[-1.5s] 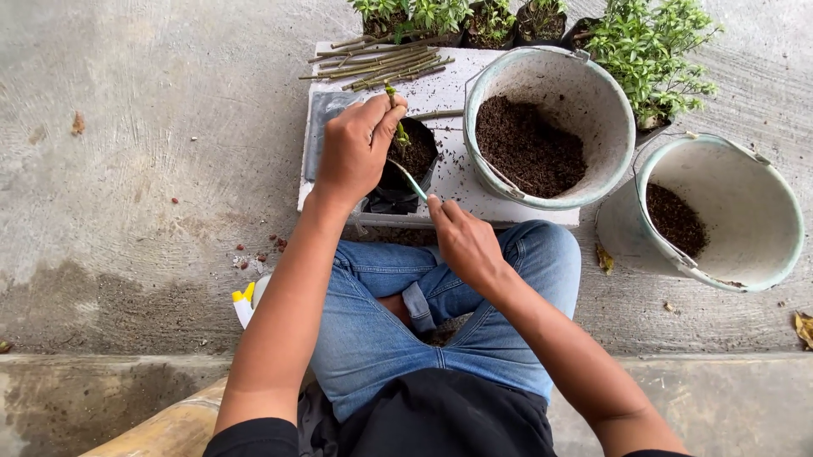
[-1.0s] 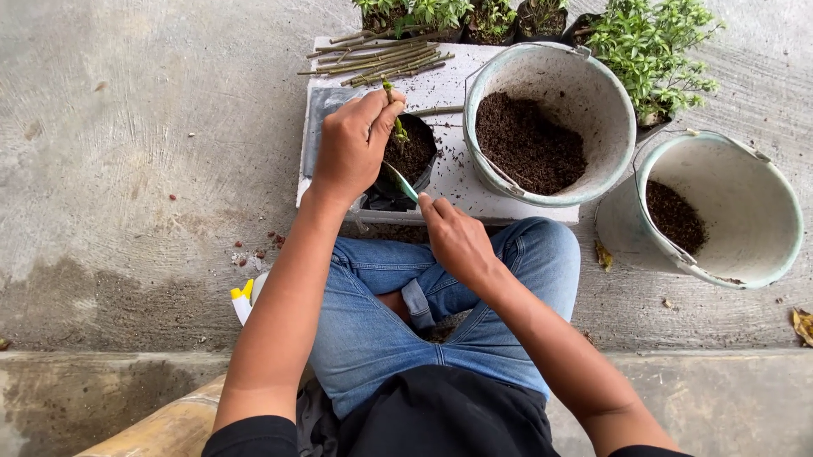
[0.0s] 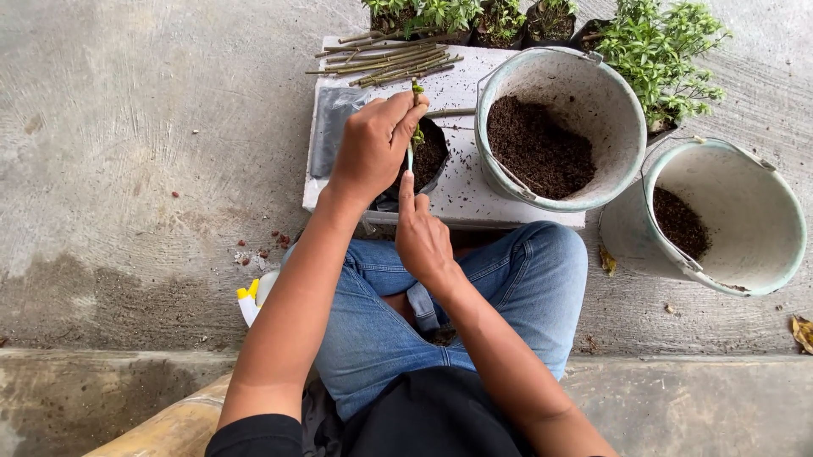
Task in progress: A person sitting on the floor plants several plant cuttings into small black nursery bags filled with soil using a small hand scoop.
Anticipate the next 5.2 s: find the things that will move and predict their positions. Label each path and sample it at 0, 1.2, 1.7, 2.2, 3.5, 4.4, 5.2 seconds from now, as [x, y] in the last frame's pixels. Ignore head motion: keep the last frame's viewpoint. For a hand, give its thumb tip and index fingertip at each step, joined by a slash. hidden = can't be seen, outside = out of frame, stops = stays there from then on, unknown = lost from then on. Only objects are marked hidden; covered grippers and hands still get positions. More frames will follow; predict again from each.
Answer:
small mint-green hand scoop: [410, 161] [406, 164] [413, 160] [413, 164] [459, 176] [433, 150] [437, 153]
right hand: [417, 221]/[412, 172] [412, 217]/[412, 173] [424, 218]/[419, 172] [430, 213]/[416, 172] [484, 216]/[470, 187] [452, 186]/[441, 154] [456, 189]/[445, 156]

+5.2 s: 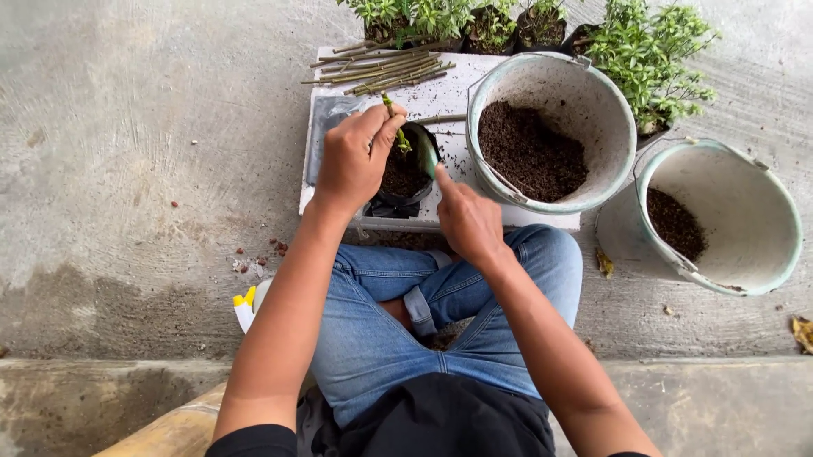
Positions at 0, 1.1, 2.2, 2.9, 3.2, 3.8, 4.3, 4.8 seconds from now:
small mint-green hand scoop: [431, 160] [421, 139] [426, 142] [437, 156] [431, 160] [429, 170] [432, 191] [468, 185]
right hand: [450, 195]/[438, 163] [466, 139]/[449, 145] [464, 140]/[454, 146] [457, 194]/[448, 167] [450, 200]/[441, 167] [446, 202]/[441, 172] [457, 224]/[445, 198] [496, 222]/[483, 195]

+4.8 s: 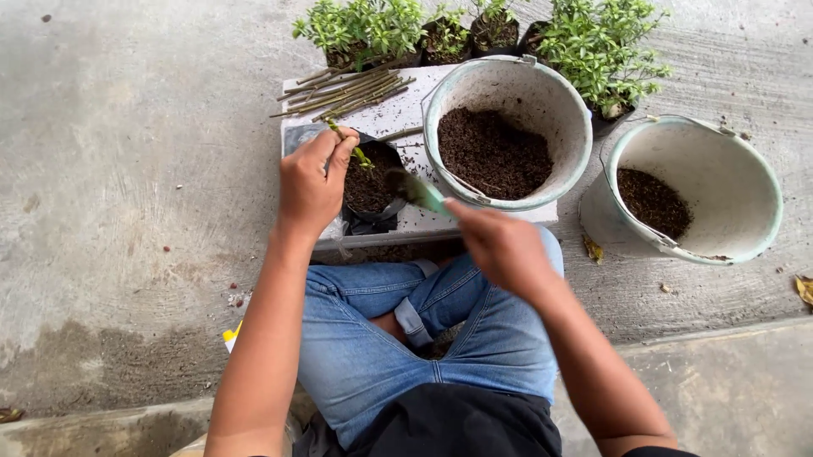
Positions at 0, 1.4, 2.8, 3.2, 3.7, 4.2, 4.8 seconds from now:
small mint-green hand scoop: [429, 196] [496, 154] [448, 159] [403, 178] [393, 167] [390, 169] [398, 167]
right hand: [461, 228]/[445, 203] [515, 140]/[516, 154] [477, 181]/[467, 161] [424, 206]/[416, 177] [421, 207]/[407, 173] [416, 208]/[403, 175] [423, 205]/[408, 172]

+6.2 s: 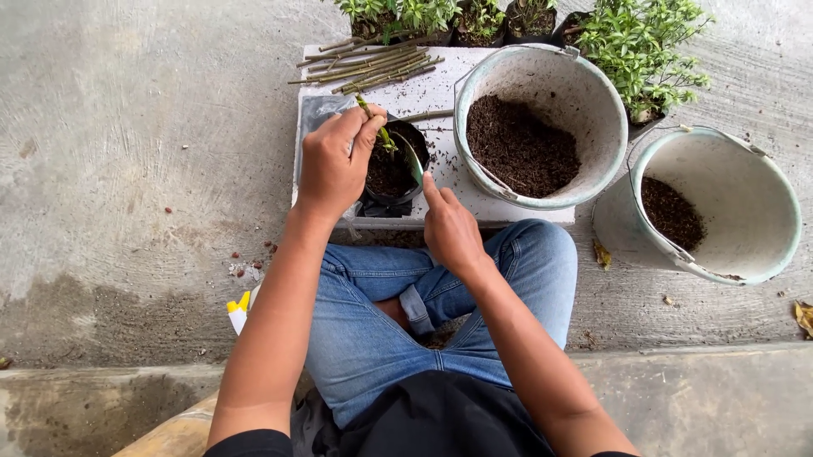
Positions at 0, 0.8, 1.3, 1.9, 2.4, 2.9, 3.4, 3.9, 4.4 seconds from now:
small mint-green hand scoop: [415, 166] [407, 166] [413, 172] [414, 173] [435, 172] [416, 120] [409, 133] [405, 138] [407, 122]
right hand: [435, 209]/[427, 172] [450, 171]/[442, 175] [457, 173]/[446, 180] [457, 171]/[448, 180] [482, 185]/[474, 195] [447, 107]/[435, 112] [434, 123]/[419, 123] [429, 127]/[410, 125] [439, 122]/[426, 115]

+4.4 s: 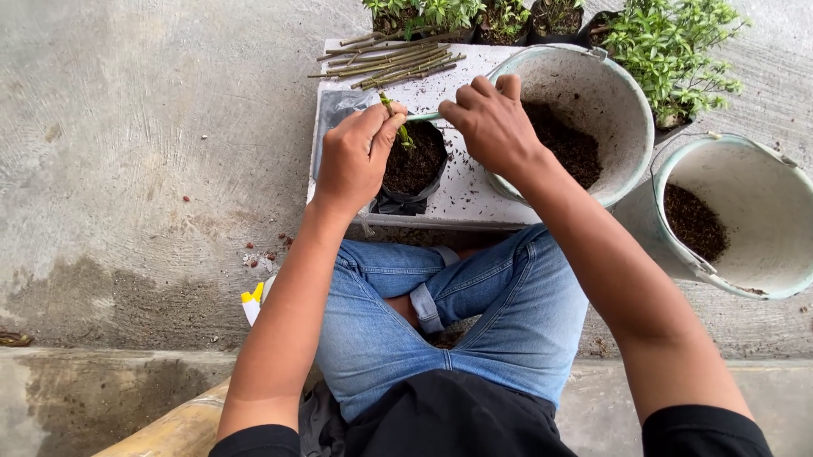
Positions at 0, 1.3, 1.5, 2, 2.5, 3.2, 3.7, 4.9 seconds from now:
small mint-green hand scoop: [424, 117] [596, 103] [596, 112] [571, 129] [553, 152] [549, 147] [557, 141] [417, 186]
right hand: [456, 117]/[443, 110] [636, 121]/[628, 113] [629, 118]/[625, 116] [596, 130]/[589, 132] [579, 151]/[573, 144] [561, 153]/[557, 144] [579, 153]/[574, 138] [444, 198]/[435, 185]

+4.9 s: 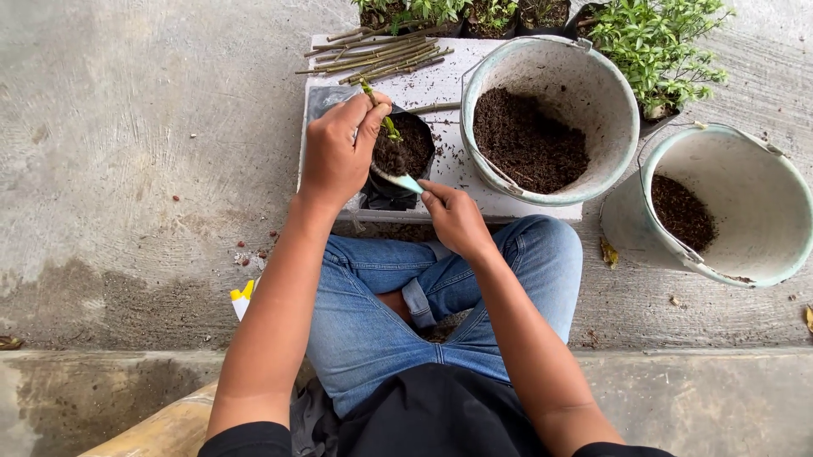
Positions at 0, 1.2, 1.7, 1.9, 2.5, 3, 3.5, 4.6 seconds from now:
small mint-green hand scoop: [404, 182] [400, 178] [398, 187] [406, 164] [403, 180] [402, 185] [432, 149] [421, 165]
right hand: [431, 193]/[423, 180] [425, 193]/[417, 182] [423, 199]/[414, 190] [439, 182]/[429, 171] [428, 195]/[421, 183] [427, 197]/[419, 186] [469, 143]/[478, 167] [457, 147]/[458, 157]

